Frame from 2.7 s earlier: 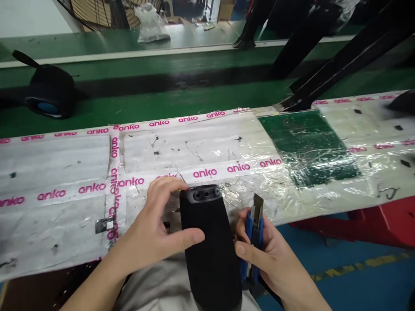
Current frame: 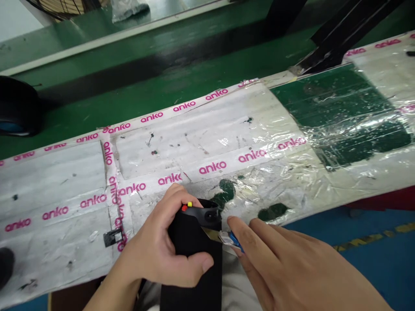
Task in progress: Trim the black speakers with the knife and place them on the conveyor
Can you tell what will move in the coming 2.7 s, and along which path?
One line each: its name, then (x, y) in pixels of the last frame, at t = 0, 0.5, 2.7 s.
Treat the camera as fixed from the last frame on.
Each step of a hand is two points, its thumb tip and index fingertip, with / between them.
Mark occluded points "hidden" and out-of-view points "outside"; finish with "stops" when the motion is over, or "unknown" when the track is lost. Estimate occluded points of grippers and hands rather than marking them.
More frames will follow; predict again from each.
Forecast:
blue utility knife: (230, 239) (230, 230) hidden
black cylindrical speaker: (193, 259) (193, 257) (175, 215)
left hand: (206, 257)/(204, 212) (216, 265)/(200, 217) (179, 255)/(145, 190)
right hand: (259, 254)/(228, 225) (248, 233)/(229, 228) unknown

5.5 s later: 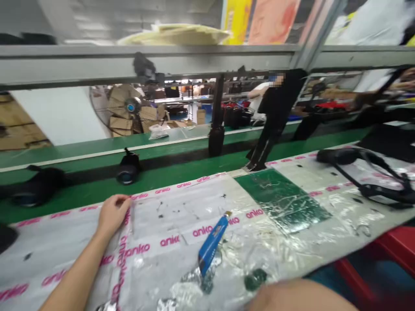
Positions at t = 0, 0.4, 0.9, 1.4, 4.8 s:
black cylindrical speaker: (216, 141) (216, 141) (195, 139) (165, 284) outside
left hand: (134, 193)/(131, 189) (141, 196)/(138, 199) (138, 195)/(135, 197) (162, 285)/(155, 219) (179, 259)/(187, 259)

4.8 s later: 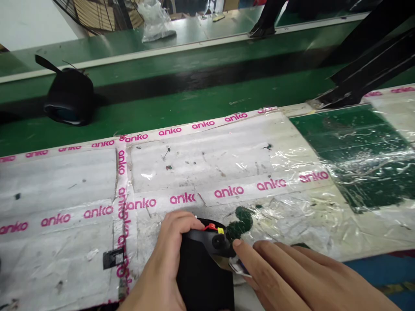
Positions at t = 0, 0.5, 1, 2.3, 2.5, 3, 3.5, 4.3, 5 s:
blue utility knife: hidden hidden hidden (226, 254) (200, 245) (210, 247) (247, 248) (239, 265) (239, 268)
black cylindrical speaker: (204, 272) (205, 275) (204, 276) (178, 296) outside (138, 308) (205, 297) (213, 294) (215, 291)
left hand: (192, 224)/(203, 226) (224, 300)/(204, 227) (221, 310)/(200, 225) (165, 278)/(150, 219) (111, 289)/(116, 248) (151, 290)/(128, 224) outside/(204, 231) outside/(211, 222) (212, 306)/(213, 224)

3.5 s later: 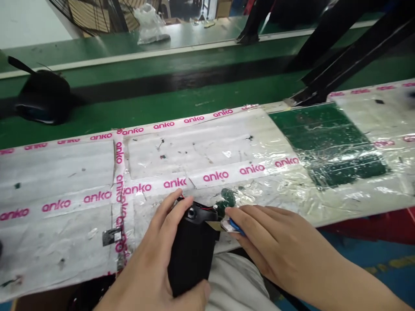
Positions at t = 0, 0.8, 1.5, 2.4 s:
blue utility knife: (232, 225) (228, 233) stops
black cylindrical speaker: (192, 252) (199, 252) (200, 249) (205, 248)
left hand: (186, 270)/(191, 200) (202, 271)/(198, 196) (199, 265)/(200, 198) (203, 272)/(205, 202)
right hand: (236, 227)/(224, 214) (243, 231)/(223, 215) (249, 233)/(223, 216) (256, 244)/(235, 237)

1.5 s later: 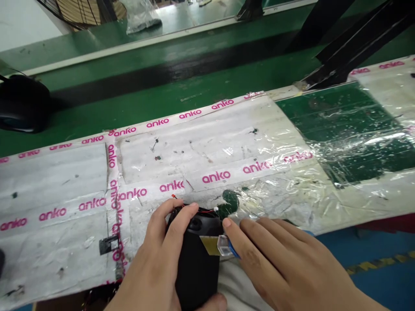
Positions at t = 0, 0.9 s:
right hand: (253, 248)/(222, 226) (262, 255)/(237, 248)

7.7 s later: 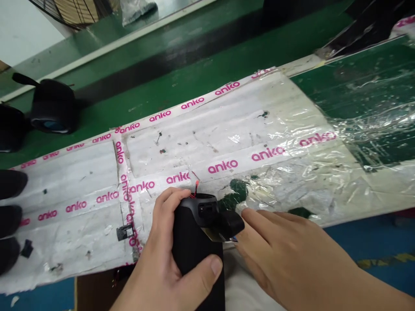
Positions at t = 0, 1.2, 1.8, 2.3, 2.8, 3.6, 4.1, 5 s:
blue utility knife: (224, 239) (215, 239) (239, 240) (264, 241) (258, 231) (225, 232) (222, 226) (223, 239)
black cylindrical speaker: (197, 251) (195, 244) (197, 251) (194, 268) (163, 260) (168, 263) (185, 246) (193, 244)
left hand: (206, 246)/(190, 192) (207, 247)/(187, 191) (207, 247)/(187, 193) (208, 248)/(182, 193) (143, 238)/(139, 191) (184, 255)/(156, 190) (205, 255)/(177, 193) (211, 256)/(184, 192)
right hand: (255, 237)/(224, 221) (254, 243)/(220, 218) (248, 239)/(229, 234) (274, 242)/(259, 247) (254, 231)/(247, 234) (232, 232)/(216, 217) (239, 223)/(218, 214) (246, 233)/(219, 219)

